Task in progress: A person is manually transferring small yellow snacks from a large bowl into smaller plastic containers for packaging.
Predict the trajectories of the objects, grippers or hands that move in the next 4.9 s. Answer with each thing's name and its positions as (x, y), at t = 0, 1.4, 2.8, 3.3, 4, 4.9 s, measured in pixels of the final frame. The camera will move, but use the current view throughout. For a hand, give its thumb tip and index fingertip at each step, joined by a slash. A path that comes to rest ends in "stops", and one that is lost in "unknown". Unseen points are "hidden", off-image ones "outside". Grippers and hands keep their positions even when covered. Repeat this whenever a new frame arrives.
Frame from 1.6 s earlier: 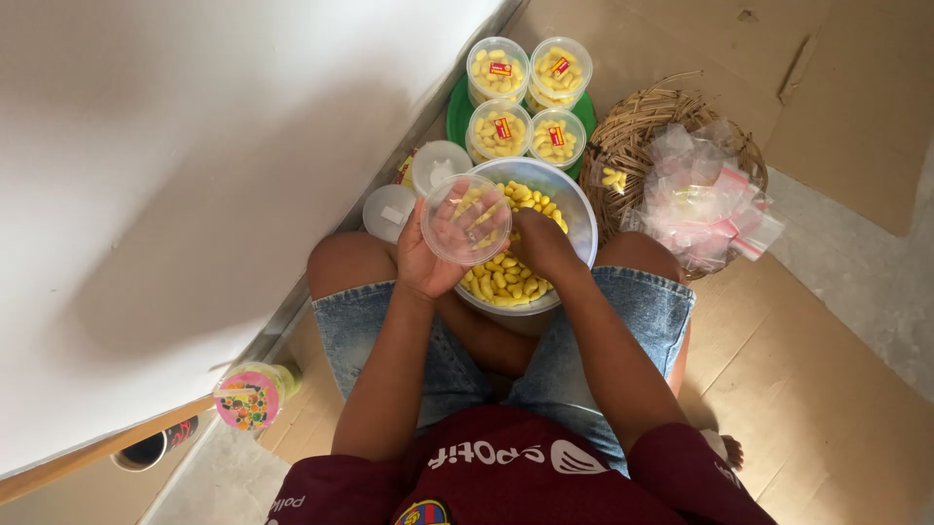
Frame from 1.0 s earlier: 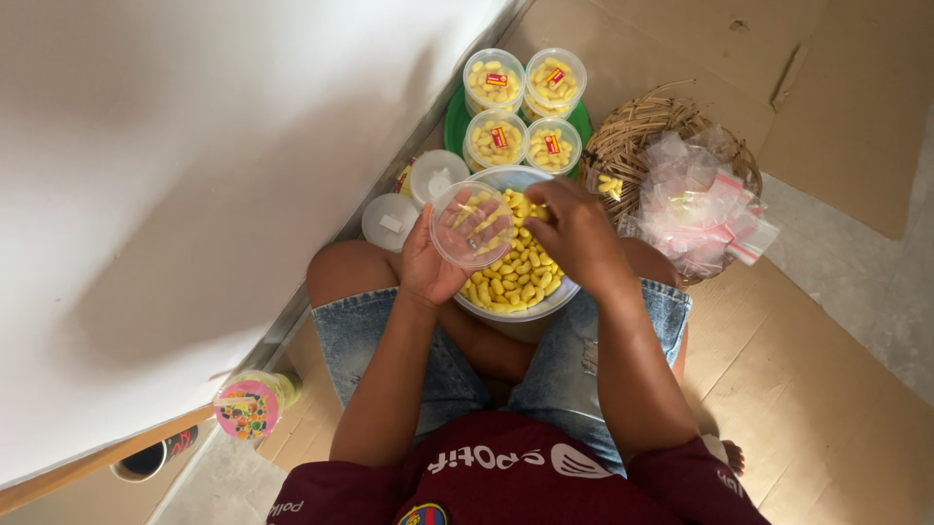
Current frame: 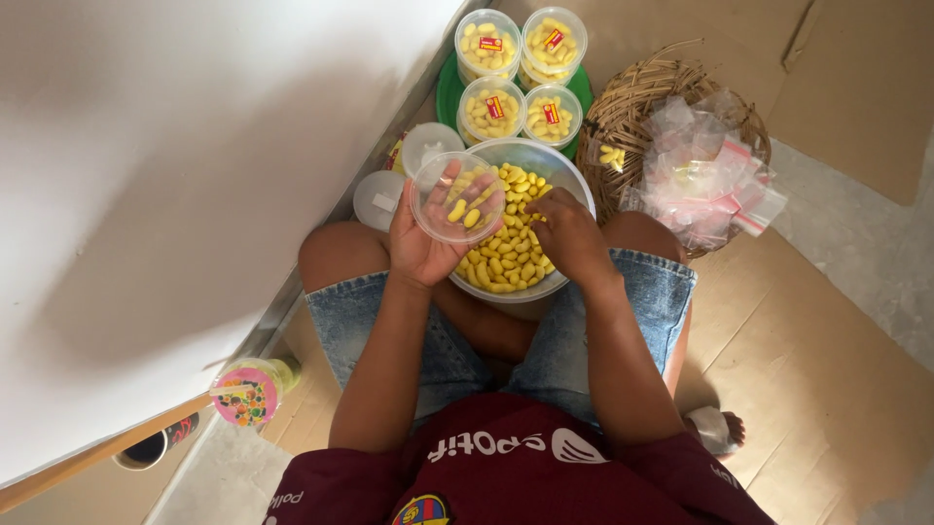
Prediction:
handful of yellow snacks: hidden hidden hidden hidden (458, 198) (475, 186)
left hand: (404, 182)/(454, 162) (400, 180)/(452, 160) (406, 180)/(457, 160) (408, 181)/(458, 164) (411, 183)/(458, 167) (422, 175)/(470, 164)
right hand: (534, 226)/(523, 215) (548, 245)/(551, 246) (534, 212)/(531, 217) (533, 222)/(533, 223) (463, 221)/(458, 221) (475, 230)/(480, 207)

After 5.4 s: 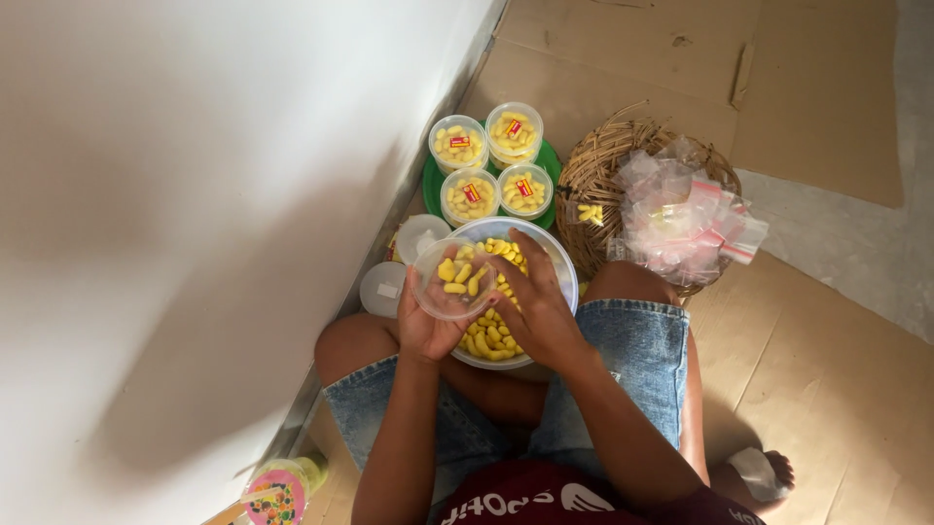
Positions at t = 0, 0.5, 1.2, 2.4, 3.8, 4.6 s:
right hand: (490, 295)/(488, 258) (520, 310)/(512, 291) (504, 282)/(484, 258) (501, 271)/(492, 268) (517, 265)/(505, 253) (479, 256)/(471, 244)

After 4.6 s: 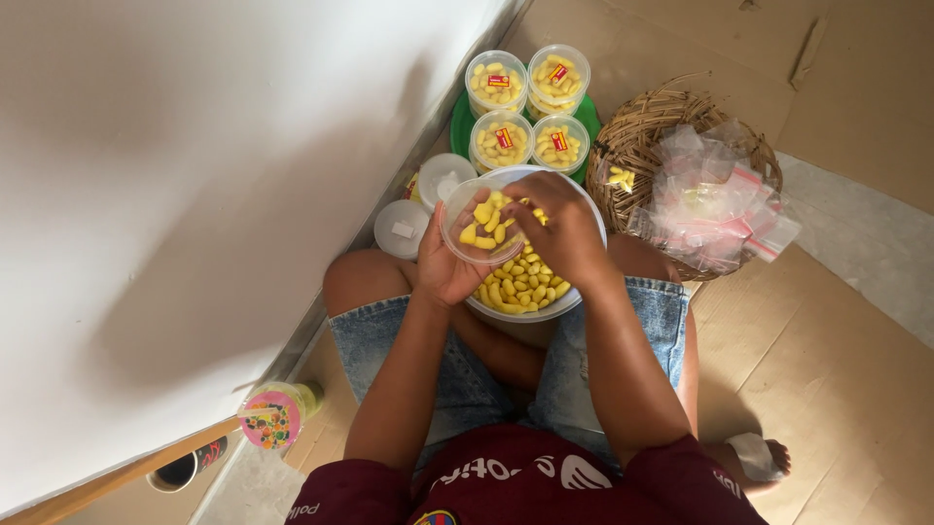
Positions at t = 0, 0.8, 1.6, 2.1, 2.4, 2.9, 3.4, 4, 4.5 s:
handful of yellow snacks: (498, 203) (479, 209) (479, 211) (480, 209) (479, 208) (481, 208) (481, 209) (480, 208) hidden
handful of yellow snacks: hidden hidden hidden hidden hidden hidden hidden (565, 230) (481, 215)
right hand: (507, 208)/(501, 194) (559, 207)/(553, 184) (549, 261)/(538, 256) (554, 261)/(539, 251) (555, 261)/(541, 248) (559, 269)/(548, 262) (559, 276)/(552, 265) (560, 240)/(555, 227) (485, 230)/(476, 208)

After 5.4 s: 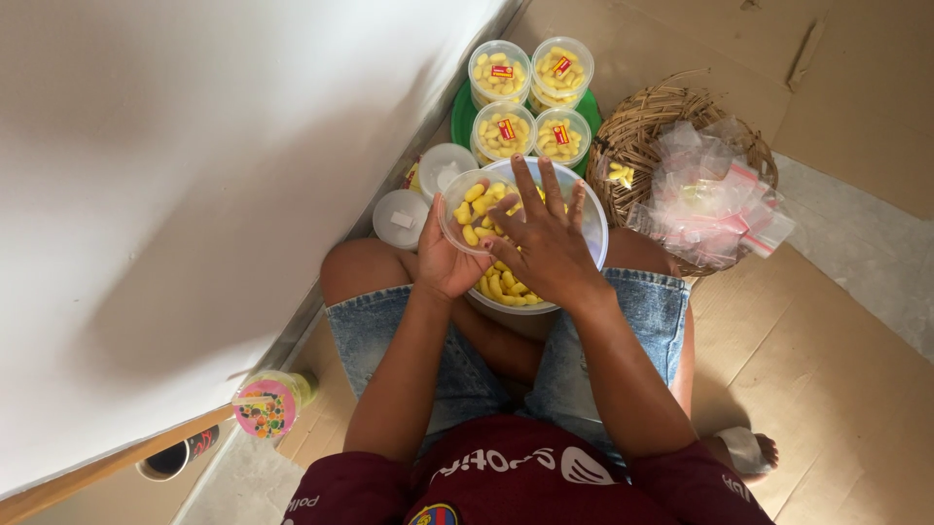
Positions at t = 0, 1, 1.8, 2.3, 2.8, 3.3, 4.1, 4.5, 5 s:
right hand: (484, 242)/(495, 220) (577, 199)/(573, 174) (537, 274)/(530, 257) (531, 261)/(523, 246) (506, 258)/(510, 246) (497, 256)/(508, 253) (499, 266)/(505, 254) (497, 271)/(505, 257) (502, 234)/(491, 209)

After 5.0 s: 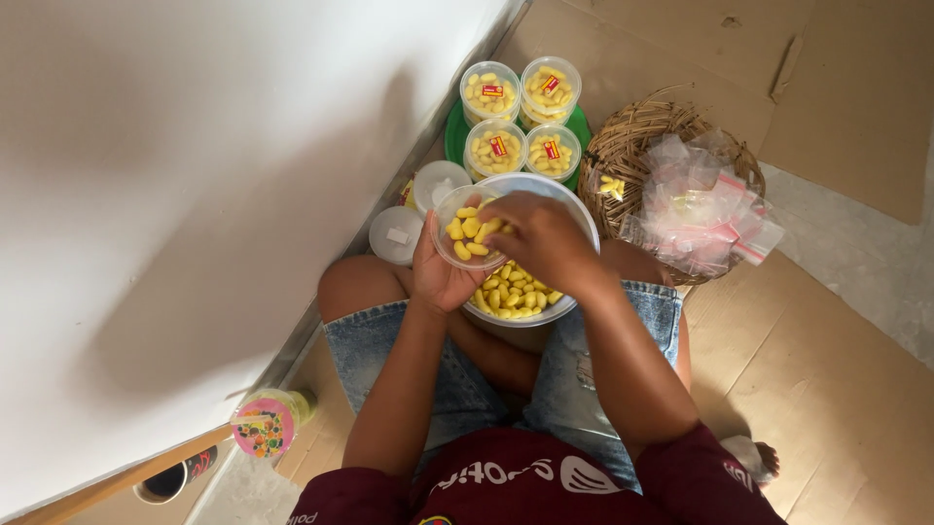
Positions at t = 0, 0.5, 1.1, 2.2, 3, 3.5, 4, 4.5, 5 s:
handful of yellow snacks: (493, 225) (491, 205) hidden hidden hidden hidden hidden hidden hidden
right hand: (491, 242)/(480, 218) (492, 214)/(476, 188) (470, 247)/(463, 239) (485, 228)/(493, 217) (549, 240)/(545, 233) (536, 299)/(537, 287) (529, 302)/(529, 287) (536, 299)/(531, 290) (540, 301)/(532, 292)

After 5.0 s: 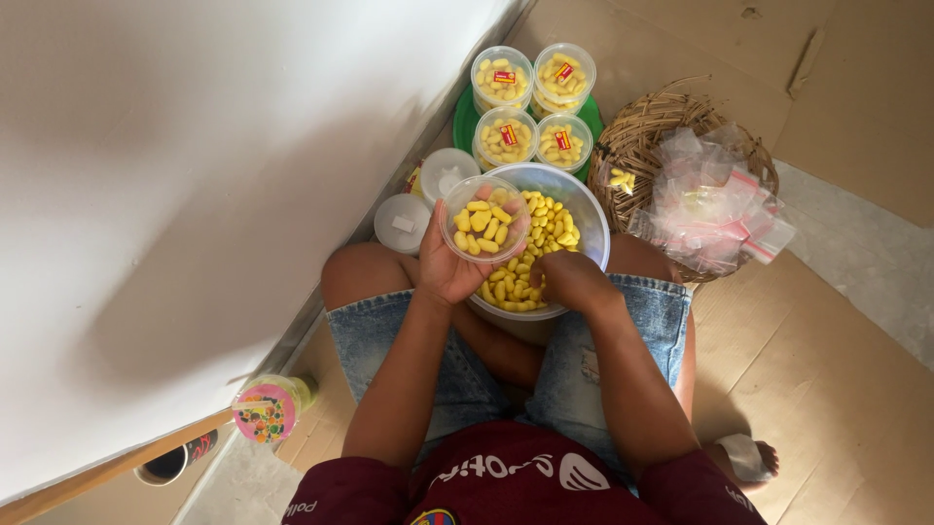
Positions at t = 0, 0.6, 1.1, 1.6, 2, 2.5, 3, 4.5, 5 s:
handful of yellow snacks: hidden (519, 216) (502, 201) hidden hidden hidden hidden hidden hidden
right hand: (548, 298)/(540, 288) (523, 221)/(501, 199) (516, 211)/(496, 179) (508, 231)/(493, 226) (494, 235)/(484, 221) (491, 234)/(483, 226) (506, 220)/(500, 213) (521, 218)/(499, 209) (539, 198)/(521, 190)

